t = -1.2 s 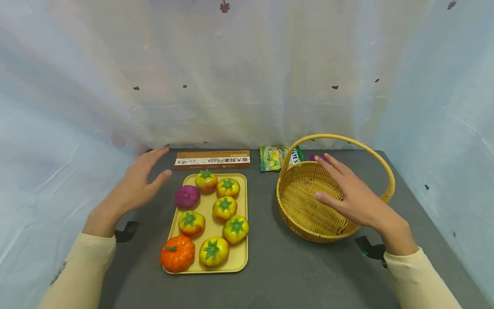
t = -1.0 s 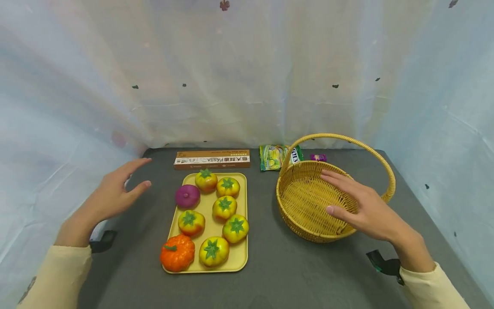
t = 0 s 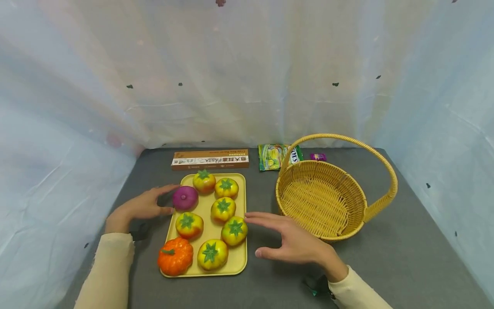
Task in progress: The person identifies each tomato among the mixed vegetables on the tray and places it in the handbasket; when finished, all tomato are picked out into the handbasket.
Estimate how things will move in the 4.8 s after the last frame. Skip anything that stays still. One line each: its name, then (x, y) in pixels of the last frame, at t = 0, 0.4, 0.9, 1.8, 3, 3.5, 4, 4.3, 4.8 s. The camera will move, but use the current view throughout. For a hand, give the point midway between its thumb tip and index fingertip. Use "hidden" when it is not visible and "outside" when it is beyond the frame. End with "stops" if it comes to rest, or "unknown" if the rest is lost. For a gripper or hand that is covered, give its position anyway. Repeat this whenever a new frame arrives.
yellow-red tomato: (235, 231) (235, 231) (234, 231) (247, 219) (297, 211) (286, 208) stops
right hand: (247, 237) (238, 230) (232, 229) (246, 220) (298, 205) (278, 200) (238, 205) (224, 207) (221, 207)

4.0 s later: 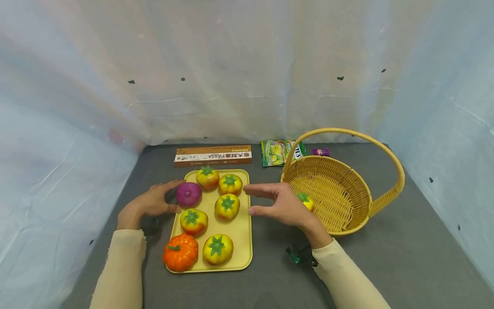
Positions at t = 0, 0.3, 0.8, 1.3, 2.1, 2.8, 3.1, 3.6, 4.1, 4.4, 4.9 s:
yellow-red tomato: (227, 206) (227, 206) (226, 207) (225, 209) (242, 225) (320, 232) (337, 215) (321, 214) (311, 211) stops
right hand: (243, 201) (229, 203) (226, 204) (224, 208) (243, 225) (323, 228) (339, 215) (320, 211) (305, 208) (308, 206) (276, 226)

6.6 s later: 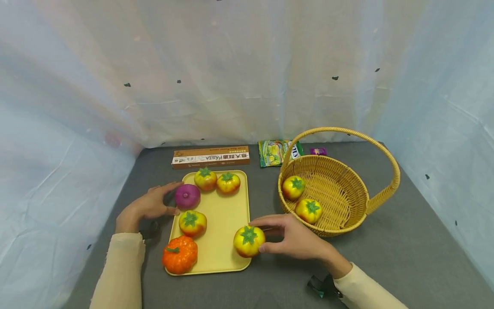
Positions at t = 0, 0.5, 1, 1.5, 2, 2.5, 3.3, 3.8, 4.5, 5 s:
yellow-red tomato: (249, 241) (323, 219) (333, 216) (315, 213) stops
yellow-red tomato: (228, 183) (228, 183) (228, 183) (228, 183) (228, 183) (228, 183) (228, 183) (228, 183) (229, 185) (245, 191)
right hand: (252, 238) (327, 216) (333, 213) (315, 211) (309, 210) (305, 204) (243, 182) (226, 178) (228, 182) (246, 190)

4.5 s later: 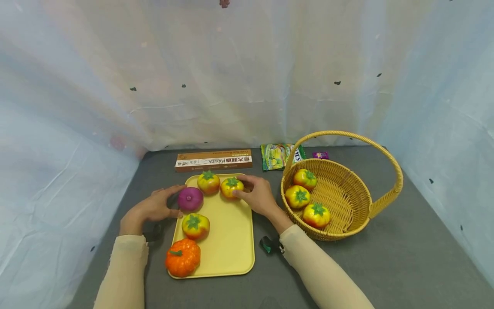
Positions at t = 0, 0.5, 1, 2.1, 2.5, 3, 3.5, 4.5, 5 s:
yellow-red tomato: (232, 188) (248, 194) (317, 208) (329, 218) (317, 216) stops
yellow-red tomato: (195, 227) (195, 227) (195, 227) (195, 227) (195, 227) (195, 227) (195, 227) (195, 227) (224, 217)
right hand: (230, 185) (249, 192) (323, 205) (327, 214) (315, 215) (316, 211) (267, 211) (191, 225) (223, 215)

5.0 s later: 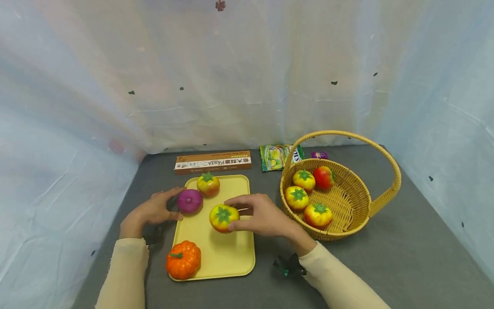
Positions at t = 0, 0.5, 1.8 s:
yellow-red tomato: (224, 218) (311, 189) (327, 199)
right hand: (223, 216) (311, 189) unknown

